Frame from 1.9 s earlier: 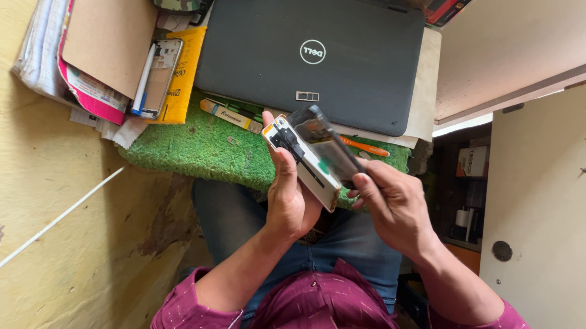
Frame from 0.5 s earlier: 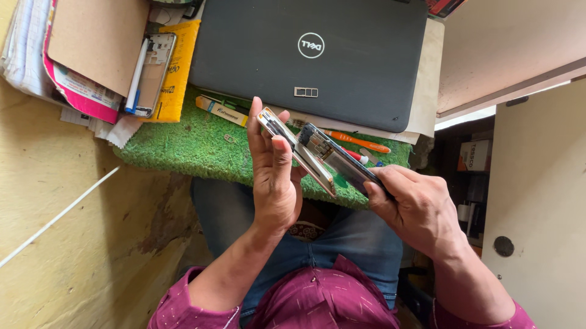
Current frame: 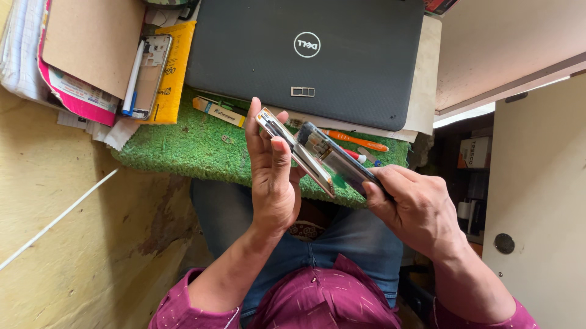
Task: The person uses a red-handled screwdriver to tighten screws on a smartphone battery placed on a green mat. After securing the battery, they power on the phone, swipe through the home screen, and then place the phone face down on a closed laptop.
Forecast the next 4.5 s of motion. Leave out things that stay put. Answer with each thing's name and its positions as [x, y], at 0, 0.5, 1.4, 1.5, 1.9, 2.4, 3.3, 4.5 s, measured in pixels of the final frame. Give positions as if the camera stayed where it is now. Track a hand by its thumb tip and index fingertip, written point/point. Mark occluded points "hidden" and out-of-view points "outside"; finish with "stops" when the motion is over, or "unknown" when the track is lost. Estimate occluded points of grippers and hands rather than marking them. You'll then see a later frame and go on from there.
smartphone with notched screen: [340, 162] [344, 151] [307, 153] [307, 153] [309, 162] [309, 157] [339, 179] [350, 173]
gold phone back cover: [297, 153] [298, 154] [300, 155] [301, 156] [307, 163] hidden hidden hidden
left hand: [276, 144]/[250, 105] [276, 146]/[254, 107] [292, 155]/[267, 111] [296, 154]/[269, 108] [303, 158]/[278, 115] [280, 140]/[276, 117] [314, 178]/[323, 165] [321, 171]/[327, 152]
right hand: [365, 185]/[370, 175] [368, 179]/[371, 170] [326, 188]/[323, 153] [327, 189]/[322, 154] [323, 197]/[323, 158] [343, 184]/[329, 147] [368, 174]/[366, 161] [357, 174]/[356, 158]

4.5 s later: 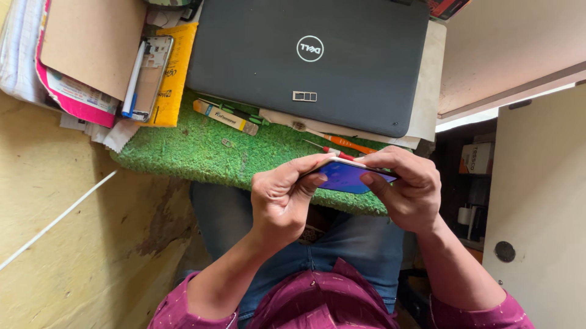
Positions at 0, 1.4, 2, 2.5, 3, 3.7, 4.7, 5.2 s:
smartphone with notched screen: [353, 177] [382, 169] [364, 179] [364, 174] [365, 178] [366, 178] [360, 189] [352, 175]
left hand: [324, 174]/[330, 155] [356, 175]/[364, 155] [353, 181]/[363, 169] [350, 175]/[350, 164] [356, 179]/[357, 166] [340, 170]/[345, 157] [347, 186]/[347, 173] [342, 177]/[342, 161]
right hand: [360, 178]/[359, 161] [392, 171]/[397, 162] [370, 180]/[373, 170] [372, 179]/[378, 167] [373, 182]/[375, 169] [380, 178]/[385, 165] [377, 186]/[380, 173] [378, 172]/[379, 162]

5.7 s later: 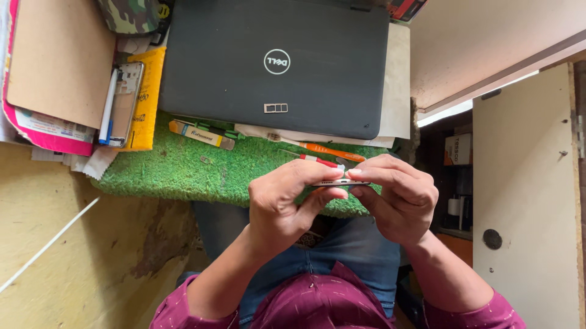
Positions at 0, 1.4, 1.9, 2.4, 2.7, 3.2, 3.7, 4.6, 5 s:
smartphone with notched screen: [342, 184] [339, 191] [339, 190] [324, 173] [322, 170] [324, 151] [322, 151] [298, 152] [268, 148]
left hand: [340, 189]/[334, 170] [336, 191]/[333, 173] [329, 188]/[330, 173] [289, 149]/[305, 140] [285, 146]/[298, 136] [275, 144]/[295, 136] [278, 146]/[298, 143] [264, 141]/[309, 126] [234, 145]/[274, 119]
right hand: [354, 188]/[359, 172] [355, 187]/[356, 170] [358, 182]/[359, 170] [328, 199]/[343, 149] [319, 194]/[341, 146] [315, 182]/[350, 137] [312, 182]/[345, 139] [322, 222]/[314, 167] [330, 123]/[327, 95]

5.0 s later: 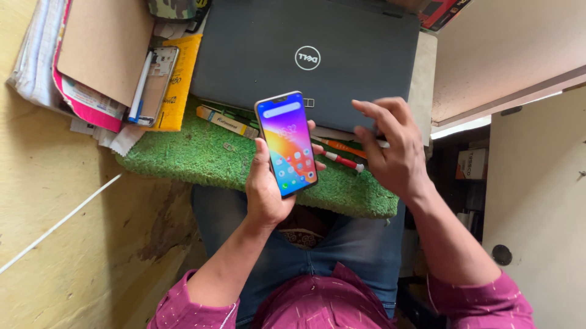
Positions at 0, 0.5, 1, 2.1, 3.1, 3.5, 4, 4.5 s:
smartphone with notched screen: [287, 144] [274, 125] [319, 180] [324, 177] stops
small SIM card tray: [306, 102] [302, 119] hidden [361, 164] hidden hidden hidden hidden
left hand: [254, 138]/[295, 116] [280, 137]/[276, 94] [327, 190]/[338, 158] [326, 189]/[336, 160] [331, 190]/[334, 162] stops
right hand: [351, 125]/[351, 96] [313, 127]/[310, 114] [346, 171]/[348, 158] [359, 168]/[370, 160] [358, 189]/[343, 172] [355, 195]/[342, 178] [354, 193]/[337, 174] [353, 184]/[345, 175]

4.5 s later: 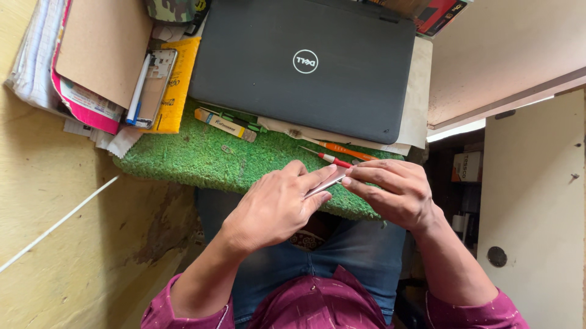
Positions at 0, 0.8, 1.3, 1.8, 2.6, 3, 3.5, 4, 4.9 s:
smartphone with notched screen: [322, 184] [327, 158] [312, 148] [316, 150] stops
left hand: [328, 195]/[335, 166] [308, 147]/[342, 136] [276, 134]/[327, 132] [281, 136]/[332, 136] [282, 135]/[330, 130] [282, 134]/[335, 136] [281, 134]/[331, 130] [281, 134]/[330, 131] [284, 135]/[334, 138]
right hand: [352, 186]/[344, 177] [347, 180]/[374, 129] [320, 221]/[319, 192] [321, 208]/[349, 141] [314, 219]/[313, 183] [315, 216]/[320, 176] [317, 223]/[321, 192] [314, 225]/[312, 199] [321, 217]/[321, 177]

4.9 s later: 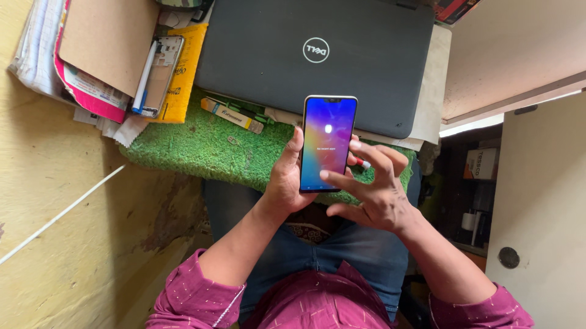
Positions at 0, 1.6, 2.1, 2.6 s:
smartphone with notched screen: [327, 143] [343, 74] [340, 54] [340, 54]
left hand: [292, 127]/[344, 131] [295, 115]/[322, 90] [306, 122]/[323, 141] [293, 120]/[310, 140]
right hand: [327, 211]/[329, 171] [341, 122]/[369, 78] unknown

